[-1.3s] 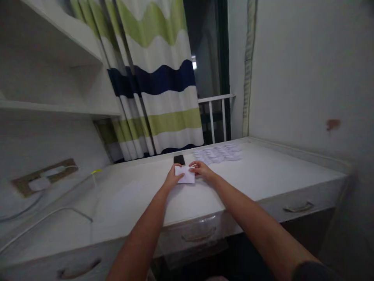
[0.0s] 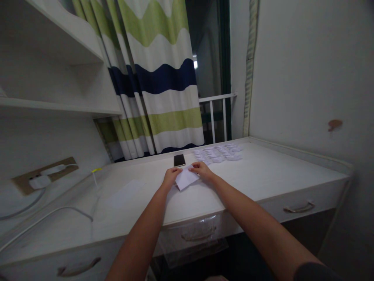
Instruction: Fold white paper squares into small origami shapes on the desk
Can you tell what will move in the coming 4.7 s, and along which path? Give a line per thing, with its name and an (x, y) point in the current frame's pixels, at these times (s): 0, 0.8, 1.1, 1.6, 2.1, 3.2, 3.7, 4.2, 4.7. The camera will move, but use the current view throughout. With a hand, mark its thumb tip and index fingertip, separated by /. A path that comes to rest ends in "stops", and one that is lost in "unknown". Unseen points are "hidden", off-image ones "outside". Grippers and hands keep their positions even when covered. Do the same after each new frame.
white folded paper: (186, 178) (181, 177) (180, 177) (180, 177) (182, 179) (183, 170) (184, 171) stops
right hand: (188, 170)/(190, 172) (189, 171)/(181, 169) (187, 172)/(180, 170) (188, 174)/(180, 172) (185, 173)/(184, 168) (187, 170)/(188, 168) stops

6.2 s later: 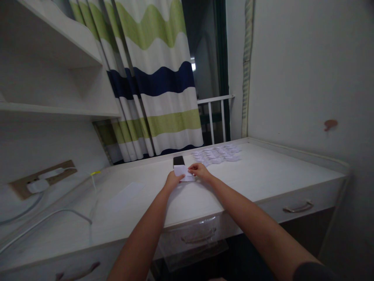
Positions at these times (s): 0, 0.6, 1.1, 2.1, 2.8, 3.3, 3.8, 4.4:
left hand: (184, 176)/(184, 174) (183, 174)/(182, 172) (182, 174)/(182, 172) (181, 173)/(180, 171) (186, 178)/(187, 176) (183, 172)/(185, 166) (187, 173)/(189, 169) (188, 172)/(188, 171)

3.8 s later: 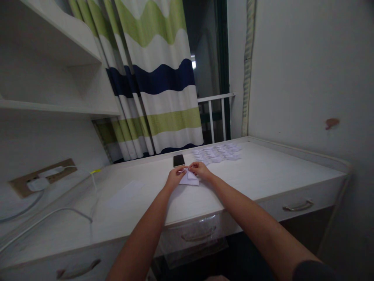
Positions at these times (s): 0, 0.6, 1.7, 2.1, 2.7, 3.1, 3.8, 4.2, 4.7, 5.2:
left hand: (187, 171)/(189, 168) (189, 170)/(188, 170) (190, 178)/(188, 181) (190, 179)/(189, 180) (191, 179)/(189, 181) (191, 180)/(189, 182) (191, 179)/(190, 181) (191, 179)/(189, 182) (189, 173)/(189, 179) (188, 173)/(188, 178)

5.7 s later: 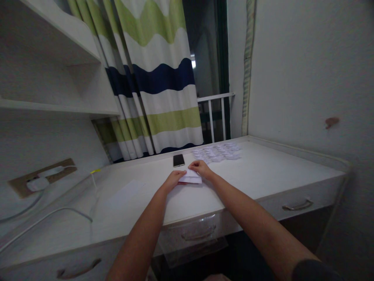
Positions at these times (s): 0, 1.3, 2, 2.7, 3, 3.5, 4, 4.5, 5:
white folded paper: (191, 176) (192, 174) (192, 176) (189, 178) (183, 171) (182, 170) (182, 169) (182, 171) (183, 172)
left hand: (188, 172)/(188, 176) (186, 171)/(189, 173) (189, 172)/(187, 172) (189, 175)/(189, 174) (184, 170)/(183, 169) (181, 168)/(180, 167) (180, 168)/(180, 167) (183, 170)/(181, 169) (184, 169)/(184, 170)

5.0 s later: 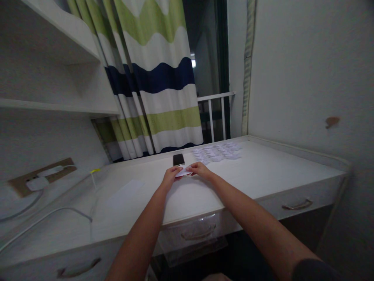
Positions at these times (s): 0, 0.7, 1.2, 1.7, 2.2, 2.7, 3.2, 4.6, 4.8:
right hand: (186, 170)/(185, 172) (188, 163)/(189, 167) (188, 166)/(190, 167) (188, 168)/(192, 170) (188, 168)/(191, 167) (188, 169)/(189, 164) (188, 172)/(186, 170) (189, 170)/(187, 167) (189, 170)/(187, 167)

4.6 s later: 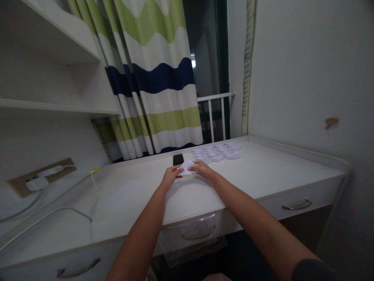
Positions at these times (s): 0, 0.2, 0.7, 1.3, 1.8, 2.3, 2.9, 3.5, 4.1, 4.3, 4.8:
left hand: (185, 169)/(184, 168) (185, 168)/(184, 168) (184, 167)/(184, 168) (181, 166)/(182, 166) (179, 165)/(179, 164) (178, 165)/(179, 164) (176, 168)/(179, 166) (183, 169)/(182, 165) stops
right hand: (189, 170)/(187, 167) (189, 170)/(187, 167) (189, 170)/(188, 167) (189, 166)/(188, 165) (192, 163)/(192, 162) (194, 163)/(191, 156) (194, 164)/(190, 163) stops

